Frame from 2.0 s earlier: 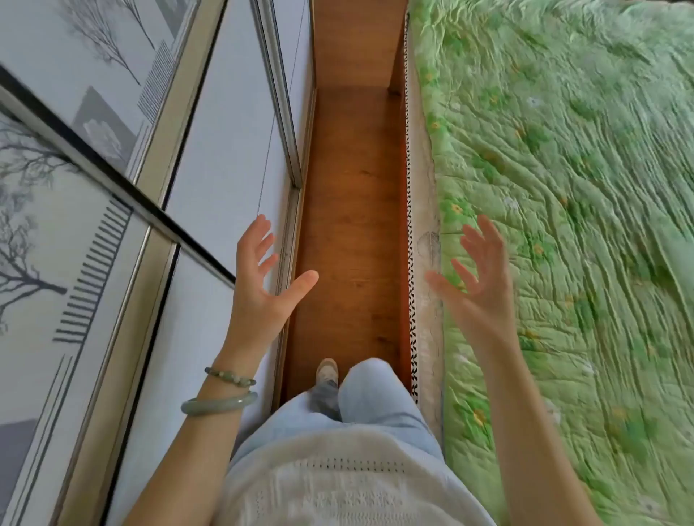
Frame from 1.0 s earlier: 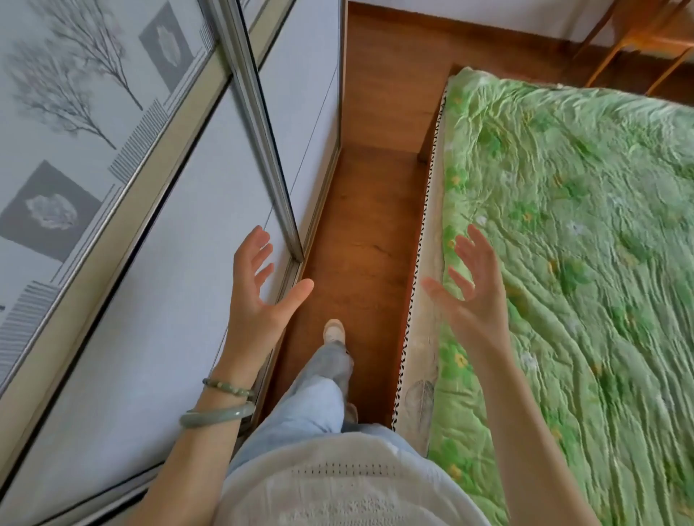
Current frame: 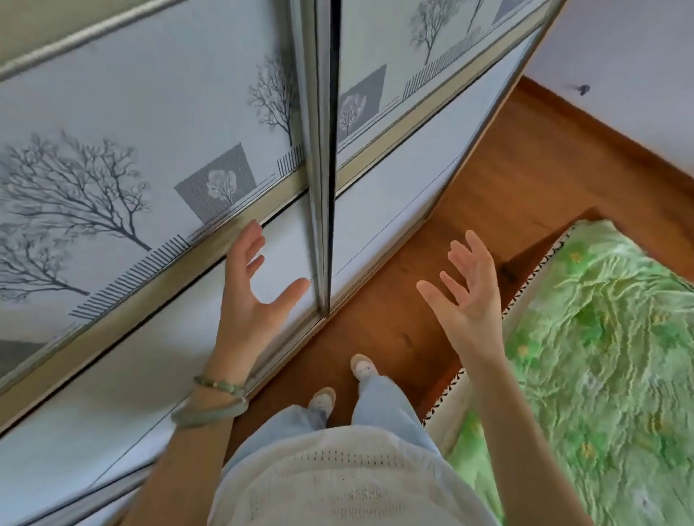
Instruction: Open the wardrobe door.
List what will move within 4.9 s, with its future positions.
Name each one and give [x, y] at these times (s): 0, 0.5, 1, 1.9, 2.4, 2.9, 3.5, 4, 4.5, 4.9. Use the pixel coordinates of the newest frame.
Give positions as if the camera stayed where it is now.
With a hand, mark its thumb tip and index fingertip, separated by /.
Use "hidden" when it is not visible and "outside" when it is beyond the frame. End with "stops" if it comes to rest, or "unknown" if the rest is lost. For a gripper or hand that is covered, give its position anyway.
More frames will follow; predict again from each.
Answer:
sliding wardrobe door with tree pattern: [43, 287] [43, 287] [43, 287] outside outside outside outside outside outside outside
left hand: [307, 281]/[263, 223] [289, 286]/[201, 263] [256, 319]/[131, 313] [180, 255]/[111, 203] [121, 295]/[33, 254] outside outside outside outside outside
right hand: [418, 282]/[461, 234] [375, 237]/[373, 166] [327, 236]/[310, 139] [232, 201]/[200, 105] [195, 235]/[134, 162] [139, 264]/[49, 209] outside outside outside outside

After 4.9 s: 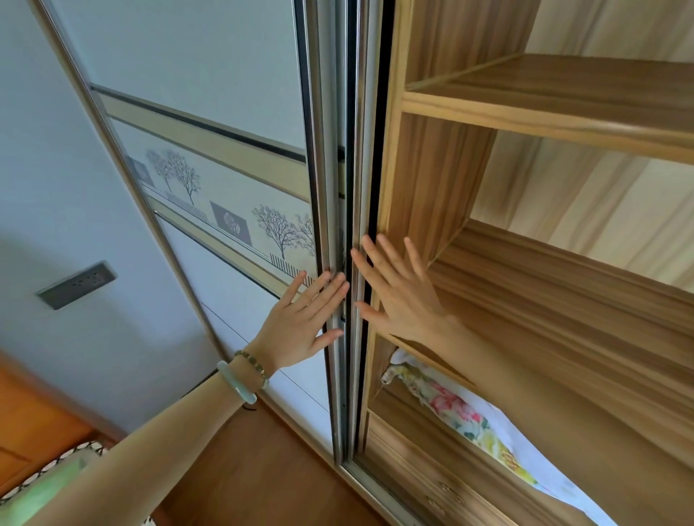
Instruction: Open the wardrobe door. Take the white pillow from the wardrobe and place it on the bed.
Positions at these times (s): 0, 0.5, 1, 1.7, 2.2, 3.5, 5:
sliding wardrobe door with tree pattern: [358, 217] [358, 223] [354, 290] stops
white pillow: [510, 434] [510, 434] [510, 434] [510, 434] [510, 434] [502, 410] [465, 510]
left hand: [342, 323]/[341, 280] [344, 327]/[344, 284] [412, 394]/[416, 344] [448, 491]/[440, 437] outside/[426, 483] [438, 379]/[456, 368] [361, 493]/[380, 494]
right hand: [358, 299]/[357, 247] [358, 304]/[358, 253] [453, 425]/[467, 374] outside/[521, 504] outside [557, 469]/[555, 445] outside

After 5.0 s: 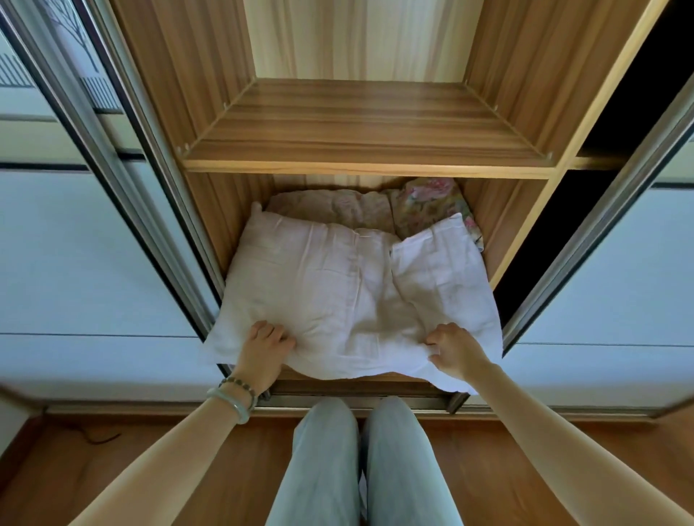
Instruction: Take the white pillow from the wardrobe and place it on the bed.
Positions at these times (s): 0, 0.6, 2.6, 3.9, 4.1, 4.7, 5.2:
white pillow: [356, 298] [352, 302] [247, 282] hidden hidden hidden hidden
left hand: [264, 370]/[283, 356] [268, 384]/[284, 357] [194, 351]/[171, 348] unknown
right hand: [432, 354]/[428, 348] [334, 283]/[324, 259] [297, 252]/[311, 221] outside unknown

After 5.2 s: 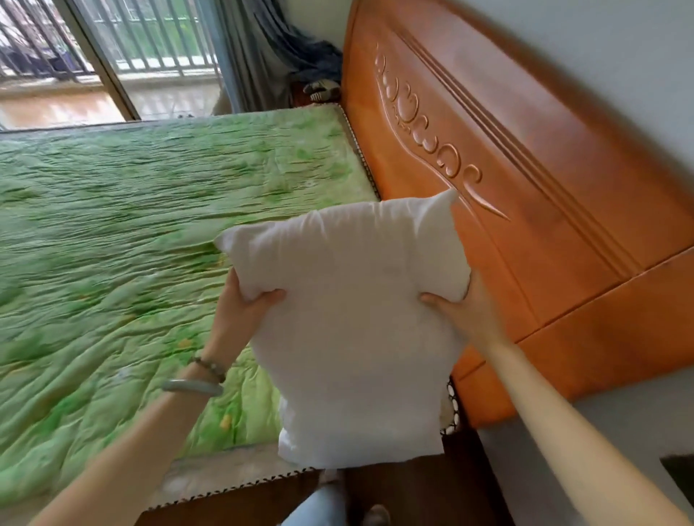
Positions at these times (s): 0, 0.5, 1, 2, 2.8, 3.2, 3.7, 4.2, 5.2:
white pillow: [356, 331] [343, 285] [348, 262] [342, 264] [341, 261] [339, 258] [340, 264] [335, 250] [341, 271]
left hand: [284, 294]/[260, 264] [290, 242]/[276, 224] [303, 226]/[291, 220] [284, 225]/[282, 242] [307, 217]/[304, 220] [303, 212]/[301, 213] [334, 242]/[327, 232] [316, 227]/[308, 219] [282, 270]/[274, 279]
right hand: [417, 293]/[447, 254] [387, 241]/[408, 226] [377, 217]/[392, 210] [367, 203]/[371, 213] [342, 212]/[345, 214] [345, 207]/[346, 210] [335, 238]/[336, 226] [339, 229]/[341, 215] [381, 237]/[389, 234]

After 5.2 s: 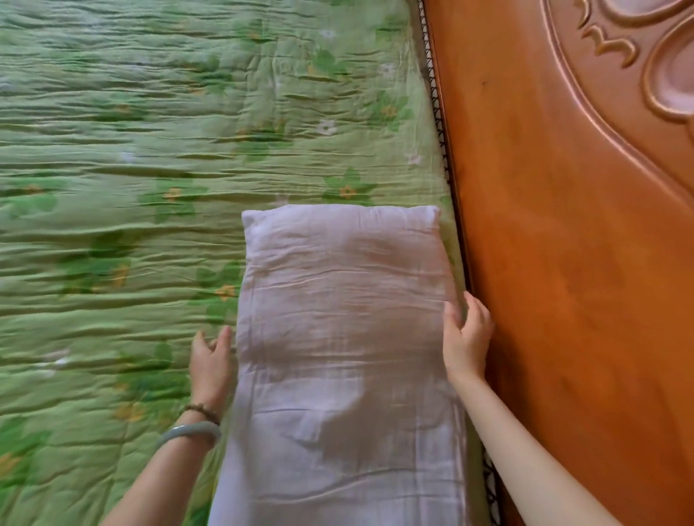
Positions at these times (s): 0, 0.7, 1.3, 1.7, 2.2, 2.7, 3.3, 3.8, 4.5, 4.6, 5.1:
white pillow: [347, 374] [350, 388] [349, 394] [349, 393] [348, 372] [347, 368] [349, 378] stops
left hand: [230, 330]/[218, 334] [261, 387]/[258, 404] [240, 461]/[242, 467] [216, 499]/[215, 525] outside outside [338, 468]/[328, 419] [343, 351]/[329, 307] [315, 251]/[308, 224] [290, 260]/[279, 234] [327, 302]/[316, 266]
right hand: [448, 304]/[463, 293] [445, 367]/[438, 372] [446, 434]/[445, 438] [452, 497]/[467, 523] outside outside [340, 461]/[340, 412] [350, 344]/[355, 305] [356, 247]/[354, 224] [384, 247]/[389, 223] [327, 299]/[324, 265]

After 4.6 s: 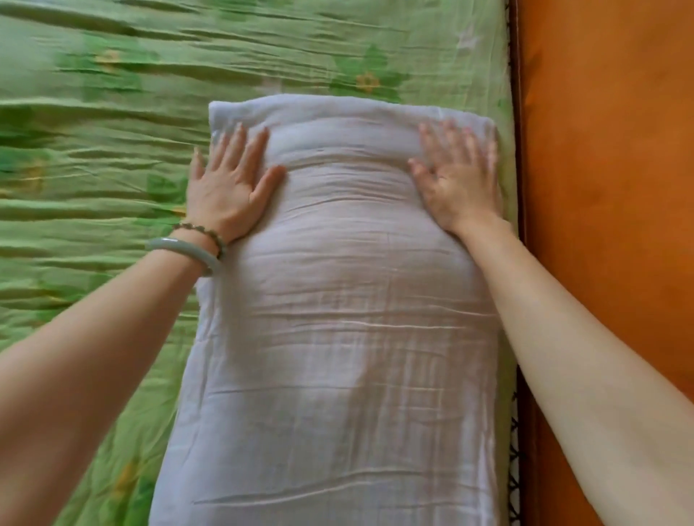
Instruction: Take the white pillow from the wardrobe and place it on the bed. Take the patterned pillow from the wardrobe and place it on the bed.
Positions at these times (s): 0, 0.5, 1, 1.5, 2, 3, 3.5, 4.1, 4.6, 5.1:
left hand: [279, 170]/[265, 133] [328, 231]/[314, 178] [247, 274]/[226, 215] [301, 387]/[294, 335] [313, 508]/[315, 438] outside outside unknown
right hand: [414, 163]/[423, 128] [328, 228]/[327, 178] [469, 244]/[496, 207] [386, 368]/[402, 321] [317, 494]/[320, 429] outside outside unknown

